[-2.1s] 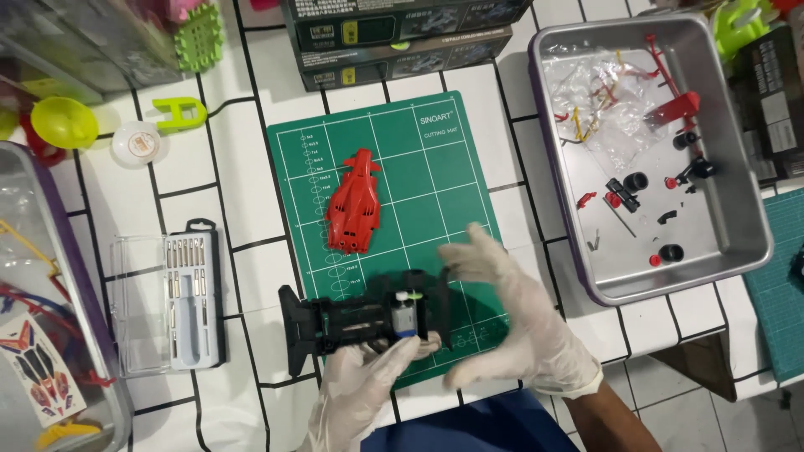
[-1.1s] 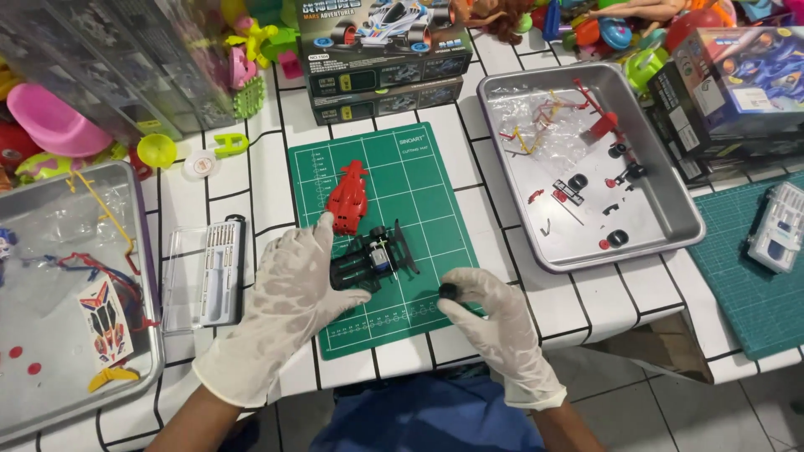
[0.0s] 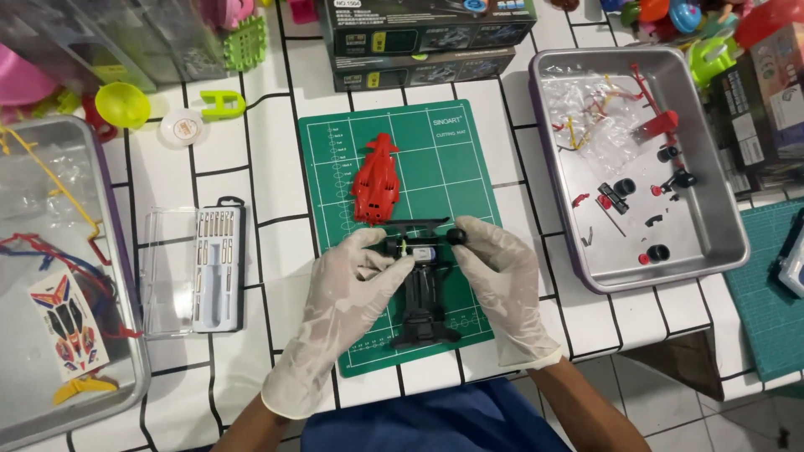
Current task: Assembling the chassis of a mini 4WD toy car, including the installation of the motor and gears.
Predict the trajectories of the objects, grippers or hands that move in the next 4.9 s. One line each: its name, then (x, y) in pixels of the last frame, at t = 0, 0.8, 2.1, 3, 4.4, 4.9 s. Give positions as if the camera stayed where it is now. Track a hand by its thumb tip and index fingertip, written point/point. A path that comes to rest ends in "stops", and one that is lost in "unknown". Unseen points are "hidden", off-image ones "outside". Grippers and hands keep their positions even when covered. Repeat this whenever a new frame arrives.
black toy car chassis with motor: (421, 284) (441, 281) (434, 282) (433, 278) (429, 271) (427, 272)
small black wheel: (456, 236) (443, 231) (427, 232) (429, 235) (422, 228) (420, 229)
left hand: (414, 263)/(383, 237) (408, 264)/(404, 257) (405, 275)/(407, 256) (405, 272)/(396, 291) (404, 271)/(412, 269) (402, 273)/(414, 277)
right hand: (447, 245)/(454, 215) (438, 246)/(445, 222) (430, 244)/(426, 230) (405, 296)/(422, 232) (402, 296)/(416, 227) (401, 295)/(413, 228)

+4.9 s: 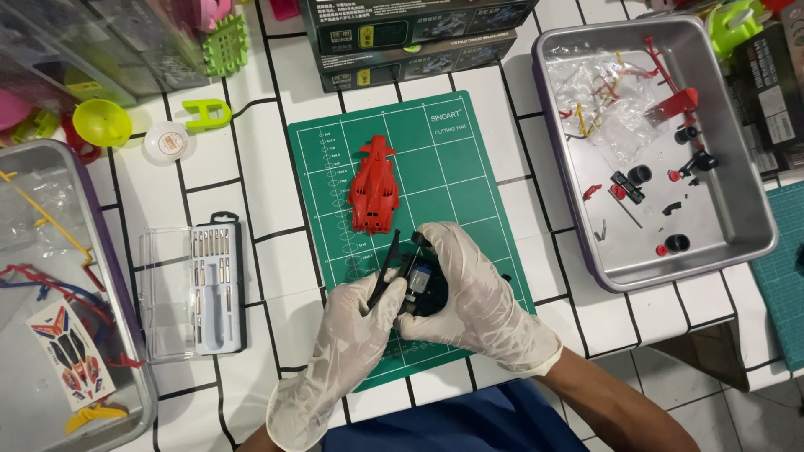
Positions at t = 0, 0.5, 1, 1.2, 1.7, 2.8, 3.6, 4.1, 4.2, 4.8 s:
small black wheel: (421, 240) (416, 238) (416, 240) (412, 240) (411, 240) (408, 240) (407, 242) (405, 246) stops

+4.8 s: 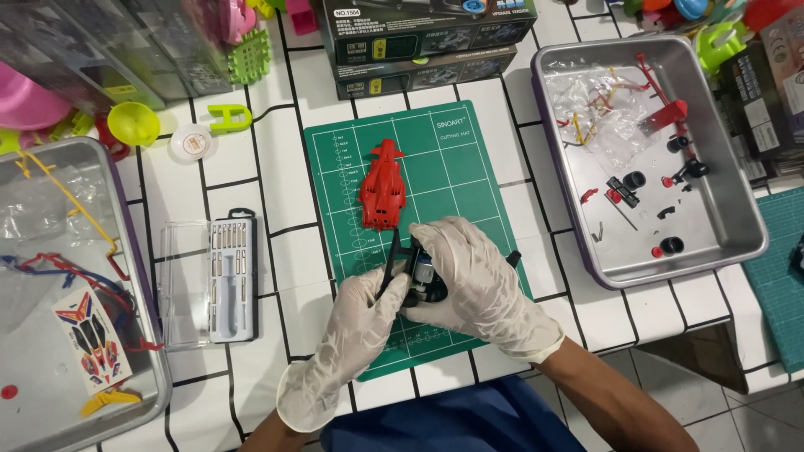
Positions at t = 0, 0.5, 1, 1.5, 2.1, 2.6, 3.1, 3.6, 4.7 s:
black toy car chassis with motor: (427, 272) (427, 274) (428, 270) (456, 293) (480, 316) (482, 350) (494, 364) (500, 352) (464, 306)
small black wheel: (416, 240) (413, 250) (410, 262) (406, 278) (426, 312) (443, 324) (454, 334) (452, 329) (401, 367)
left hand: (409, 276)/(426, 275) (408, 278)/(426, 279) (408, 269)/(427, 278) (411, 327)/(426, 306) (440, 363)/(441, 376) (449, 372)/(451, 366) (457, 392)/(478, 364) (441, 381)/(450, 388) (464, 382)/(466, 406)
right hand: (406, 295)/(413, 228) (403, 294)/(413, 230) (399, 307)/(417, 221) (458, 341)/(472, 321) (491, 360)/(489, 360) (535, 367)/(467, 344) (507, 392)/(473, 351) (473, 389)/(473, 306) (494, 373)/(502, 350)

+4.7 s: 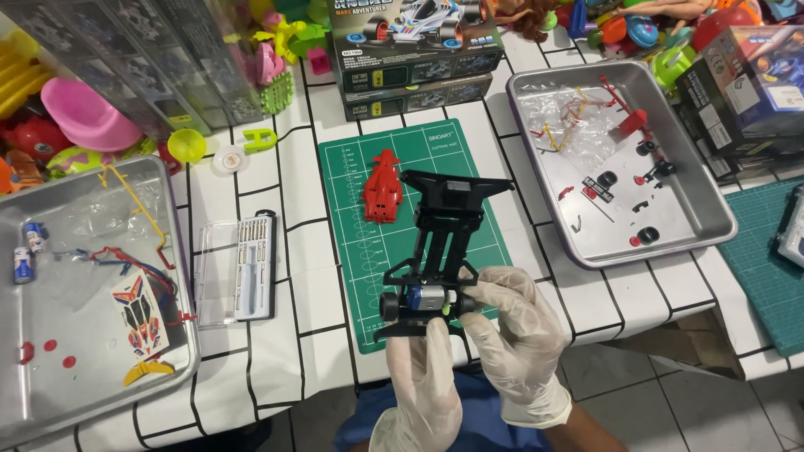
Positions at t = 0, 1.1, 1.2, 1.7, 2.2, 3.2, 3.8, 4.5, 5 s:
black toy car chassis with motor: (440, 255) (435, 248) (438, 247) (419, 265) (400, 308) (391, 351) (390, 355) (397, 366) (396, 365)
small black wheel: (389, 305) (416, 308) (420, 308) (424, 319) (443, 343) (445, 379) (444, 385) (451, 395) (449, 393)
left hand: (445, 326)/(440, 329) (413, 312)/(416, 320) (416, 311)/(406, 345) (417, 318)/(416, 279) (429, 339)/(430, 332) (420, 354)/(411, 342) (418, 360)/(413, 349) (425, 368)/(426, 383) (422, 368)/(407, 348)
right hand: (466, 309)/(472, 289) (487, 302)/(491, 269) (494, 301)/(495, 269) (540, 296)/(489, 260) (446, 341)/(464, 269) (438, 368)/(454, 300) (435, 373)/(453, 307) (441, 386)/(449, 309) (438, 381)/(449, 309)

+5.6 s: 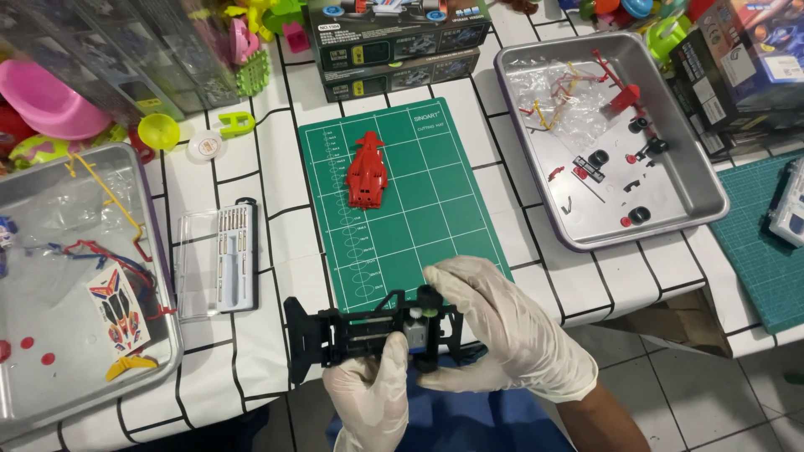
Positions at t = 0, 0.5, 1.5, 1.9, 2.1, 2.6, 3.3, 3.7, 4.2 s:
black toy car chassis with motor: (372, 334) (372, 273) (408, 249) (408, 246) (408, 247) (409, 245) (408, 243) (414, 250) (414, 253)
small black wheel: (426, 363) (396, 323) hidden hidden hidden hidden hidden hidden hidden
left hand: (401, 337)/(392, 349) (371, 287)/(378, 302) (426, 307)/(396, 247) (427, 305)/(396, 247) (428, 307)/(396, 248) (426, 306)/(398, 250) (431, 304)/(387, 259) (433, 309)/(391, 264) (435, 312)/(393, 267)
right hand: (416, 377)/(430, 273) (428, 307)/(439, 250) (436, 280)/(426, 251) (446, 273)/(425, 259) (445, 274)/(423, 259) (446, 274)/(425, 260) (446, 286)/(459, 234) (451, 280)/(453, 238) (454, 291)/(460, 243)

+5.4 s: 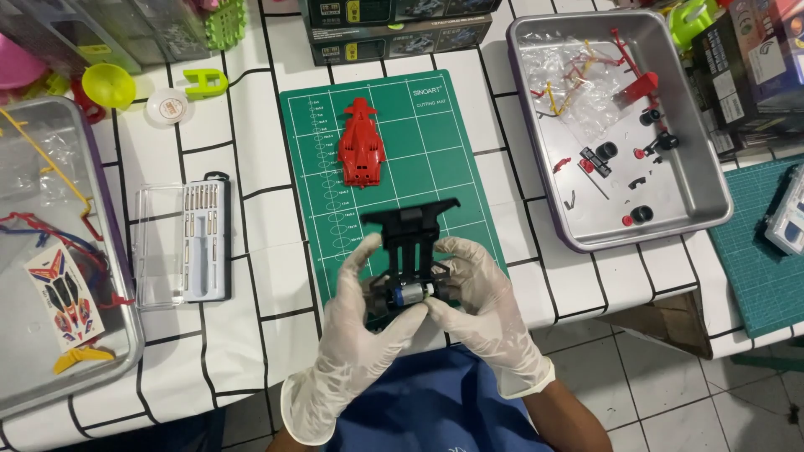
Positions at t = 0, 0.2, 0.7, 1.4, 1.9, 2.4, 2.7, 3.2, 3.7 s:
black toy car chassis with motor: (411, 257) (397, 258) (387, 260) (363, 339) (379, 352) (354, 333) (356, 334) (361, 331) (365, 332)
small black wheel: (376, 305) (377, 317) (372, 321) hidden hidden hidden hidden hidden hidden
left hand: (419, 306)/(381, 245) (418, 298)/(413, 282) (409, 304)/(413, 295) (411, 336)/(392, 318) (424, 358)/(402, 328) (395, 354)/(395, 359) (388, 362)/(387, 349) (403, 361)/(399, 365) (404, 360)/(405, 345)
right hand: (426, 302)/(438, 244) (422, 297)/(434, 247) (423, 304)/(425, 249) (425, 309)/(432, 307) (443, 306)/(442, 309) (453, 316)/(459, 313) (458, 316)/(458, 299) (451, 323)/(444, 308) (450, 330)/(444, 315)

